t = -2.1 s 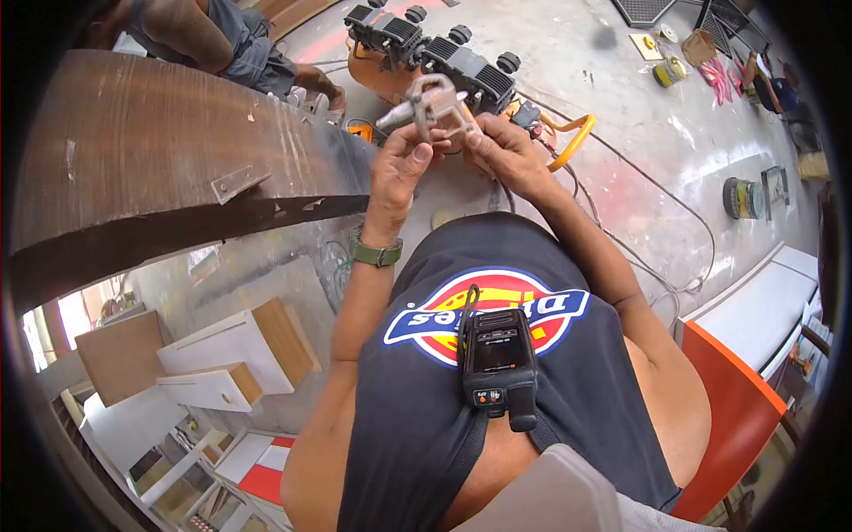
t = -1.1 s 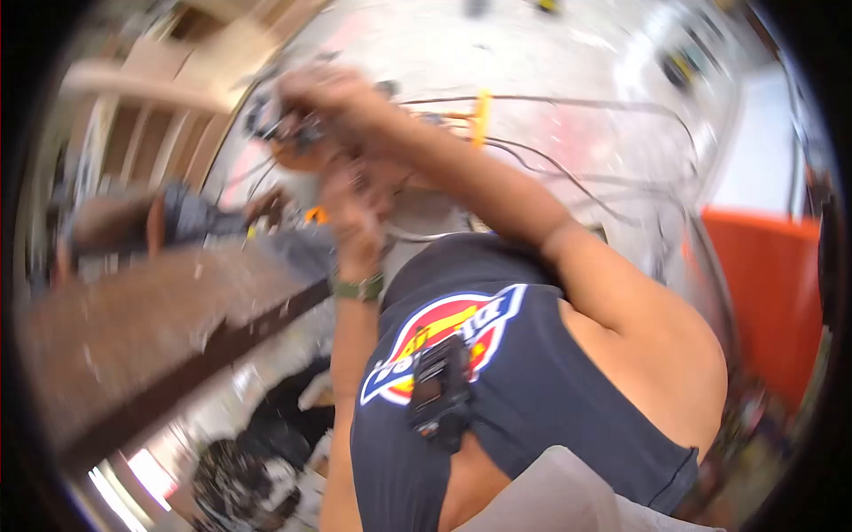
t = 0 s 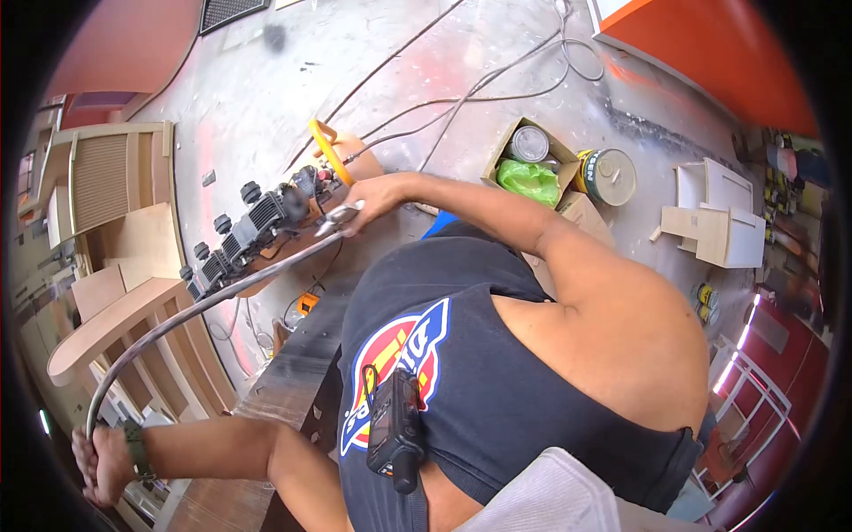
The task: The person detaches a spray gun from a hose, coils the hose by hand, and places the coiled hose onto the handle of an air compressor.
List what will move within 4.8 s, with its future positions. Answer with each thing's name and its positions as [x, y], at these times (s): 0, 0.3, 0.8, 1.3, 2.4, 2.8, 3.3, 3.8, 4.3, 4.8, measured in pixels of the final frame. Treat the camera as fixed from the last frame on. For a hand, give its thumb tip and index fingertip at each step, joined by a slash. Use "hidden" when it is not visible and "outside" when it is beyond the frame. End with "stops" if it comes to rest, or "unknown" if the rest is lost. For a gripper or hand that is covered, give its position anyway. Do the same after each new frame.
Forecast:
metal spray gun: [341, 217] [435, 169] [410, 3] hidden [298, 74] [295, 50] outside outside outside outside
grey air hose: [206, 303] [233, 276] [271, 180] [190, 333] [165, 145] [232, 119] outside outside [243, 59] [214, 170]
right hand: [352, 234]/[355, 229] [437, 183]/[445, 172] [383, 14]/outside [80, 158]/[78, 130] [279, 91]/[281, 88] [274, 62]/[276, 65] outside outside outside outside

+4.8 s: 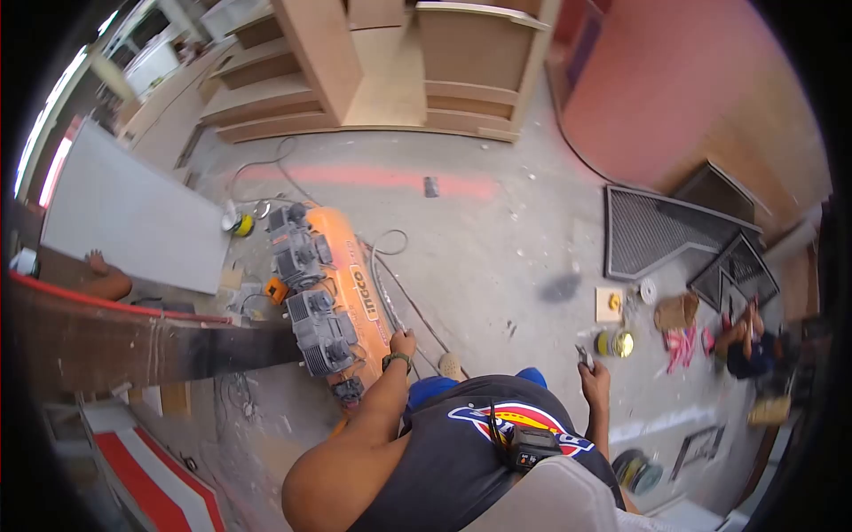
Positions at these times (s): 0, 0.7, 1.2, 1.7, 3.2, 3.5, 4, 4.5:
metal spray gun: [586, 358] [611, 152] [552, 120] [511, 5] hidden hidden hidden hidden
grey air hose: [386, 299] [396, 264] [422, 220] [401, 200] [534, 149] [571, 149] [608, 167] [665, 176]
left hand: [411, 329]/[406, 334] [425, 280]/[414, 289] [448, 235]/[445, 248] [420, 214]/[419, 231] [539, 153]/[532, 158] [604, 220]/[596, 236] [643, 167]/[629, 166] [742, 136]/[735, 155]
right hand: [583, 364]/[586, 369] [612, 159]/[615, 166] [555, 125]/[562, 131] [508, 12]/[512, 14] [538, 142]/[532, 146] [564, 165]/[562, 170] [588, 169]/[583, 177] [516, 178]/[508, 180]

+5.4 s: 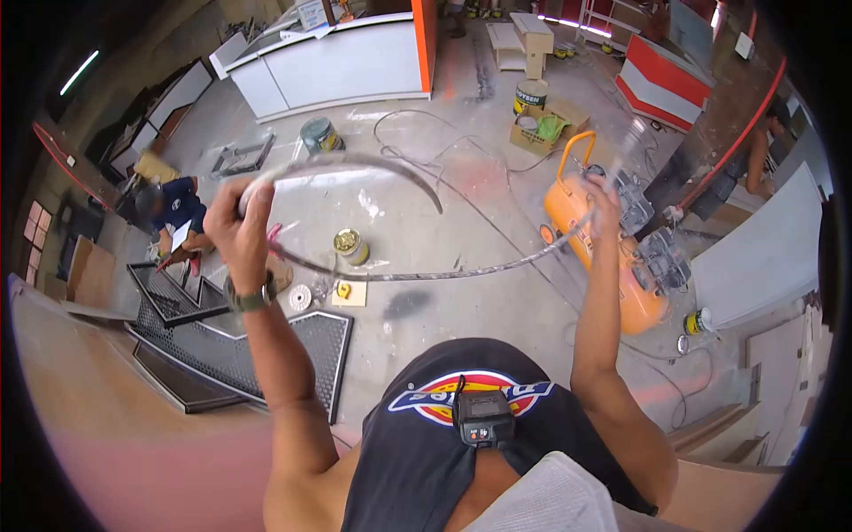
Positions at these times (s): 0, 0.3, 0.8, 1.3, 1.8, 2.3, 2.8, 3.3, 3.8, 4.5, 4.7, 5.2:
grey air hose: [386, 277] [373, 272] [407, 277] [385, 267] [417, 295] [376, 249] [399, 199] [388, 186] [332, 160] [471, 231] [472, 252] [474, 209]
left hand: [265, 184]/[260, 191] [267, 152]/[266, 159] [300, 174]/[291, 166] [420, 199]/[428, 225] [420, 314]/[432, 311] [363, 224]/[367, 241] [380, 198]/[386, 198] [335, 206]/[320, 200] [116, 237]/[121, 260] [421, 226]/[432, 229] [423, 224]/[433, 231] [424, 193]/[434, 200]
right hand: [590, 188]/[588, 182] [464, 178]/[452, 158] [431, 185]/[434, 199] [414, 252]/[415, 246] [437, 295]/[431, 278] [412, 289]/[412, 279] [421, 215]/[425, 206] [479, 217]/[486, 211] [578, 263]/[586, 260] [488, 207]/[481, 219] [506, 219]/[502, 229] [487, 214]/[478, 210]

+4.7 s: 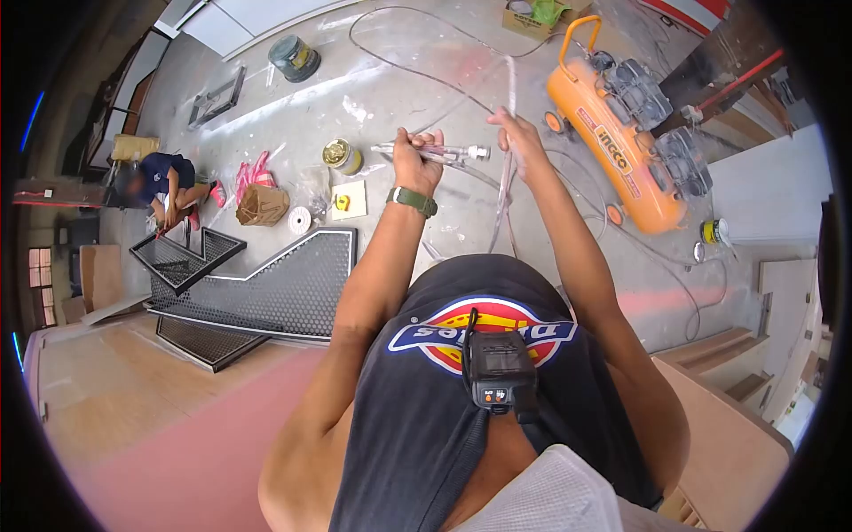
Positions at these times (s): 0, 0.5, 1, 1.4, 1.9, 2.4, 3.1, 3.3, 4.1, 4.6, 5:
grey air hose: [459, 157] [455, 108] [460, 152] [478, 159] [398, 177] [410, 176] [421, 181] [417, 180] [235, 137] [274, 147] [304, 180]
left hand: [397, 131]/[410, 138] [388, 97]/[401, 104] [419, 151]/[431, 179] [480, 173]/[474, 174] [341, 100]/[337, 127] [358, 107]/[400, 105] [371, 104]/[413, 126] [339, 87]/[379, 112] unknown
right hand: [497, 116]/[495, 127] [471, 113]/[460, 108] [470, 119]/[464, 119] [456, 140]/[460, 148] [573, 149]/[559, 153] [417, 200]/[430, 190] [431, 201]/[444, 192] [433, 207]/[446, 197] [534, 163]/[546, 160] [611, 163]/[626, 142] [622, 148]/[619, 155]

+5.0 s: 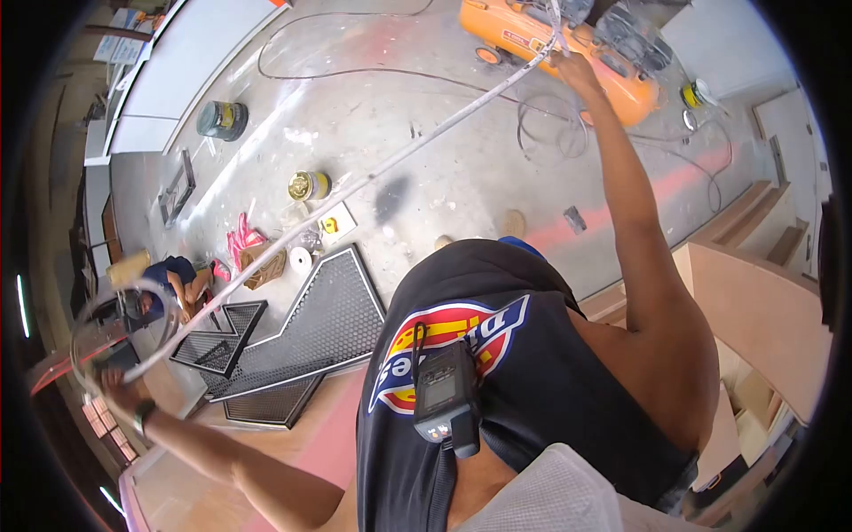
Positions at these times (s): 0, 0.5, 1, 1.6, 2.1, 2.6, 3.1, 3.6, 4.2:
grey air hose: [240, 282] [342, 206] [360, 70] [366, 83] [330, 172] [375, 214] [419, 136] [380, 162] [410, 165]
left hand: [93, 375]/[96, 367] [307, 131]/[309, 130] [397, 88]/[387, 100] [389, 55]/[381, 61] [312, 114]/[310, 114] [300, 138]/[311, 156] [377, 127]/[427, 135] [332, 132]/[345, 125] [320, 127]/[337, 139]
right hand: [553, 58]/[556, 67] [369, 42]/[362, 27] [397, 61]/[389, 31] [358, 128]/[359, 127] [565, 4]/outside [526, 56]/[506, 89] [402, 258]/[441, 269] [519, 218]/[525, 219] [503, 248]/[504, 185]

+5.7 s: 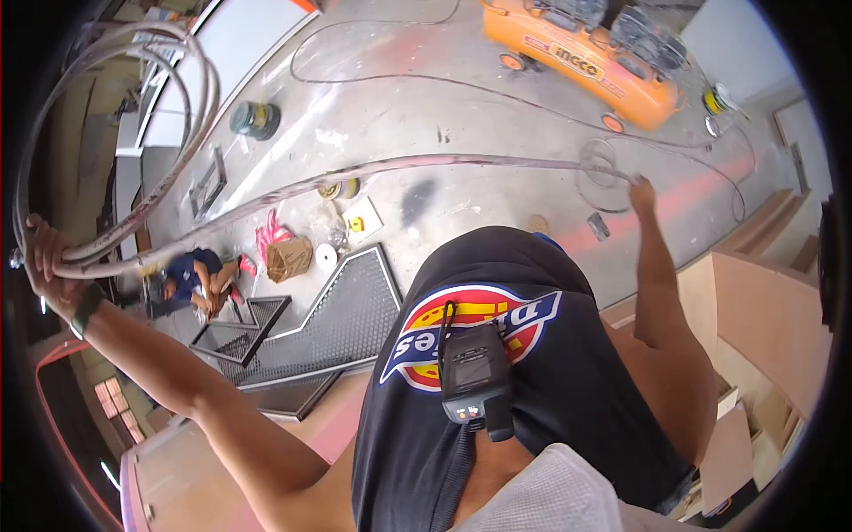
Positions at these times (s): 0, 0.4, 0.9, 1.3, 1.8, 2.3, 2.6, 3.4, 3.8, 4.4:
grey air hose: [153, 206] [249, 223] [462, 148] [479, 115] [275, 123] [262, 194] [258, 181] [484, 104] [302, 104] [280, 177]
left hand: [33, 231]/[34, 223] [193, 141]/[203, 138] [433, 100]/[447, 94] [435, 73]/[448, 71] [131, 107]/[131, 121] [119, 197]/[119, 213] [173, 159]/[174, 167] [463, 60]/[474, 51] [154, 54]/[153, 66] [135, 185]/[136, 188]
right hand: [632, 183]/[636, 173] [594, 132]/[597, 142] [481, 176]/[488, 175] [509, 170]/[515, 179] [579, 198]/[580, 191] [681, 230]/[687, 238] [702, 161]/[702, 163] [550, 174]/[549, 156] [600, 215]/[598, 211] [636, 229]/[635, 230]

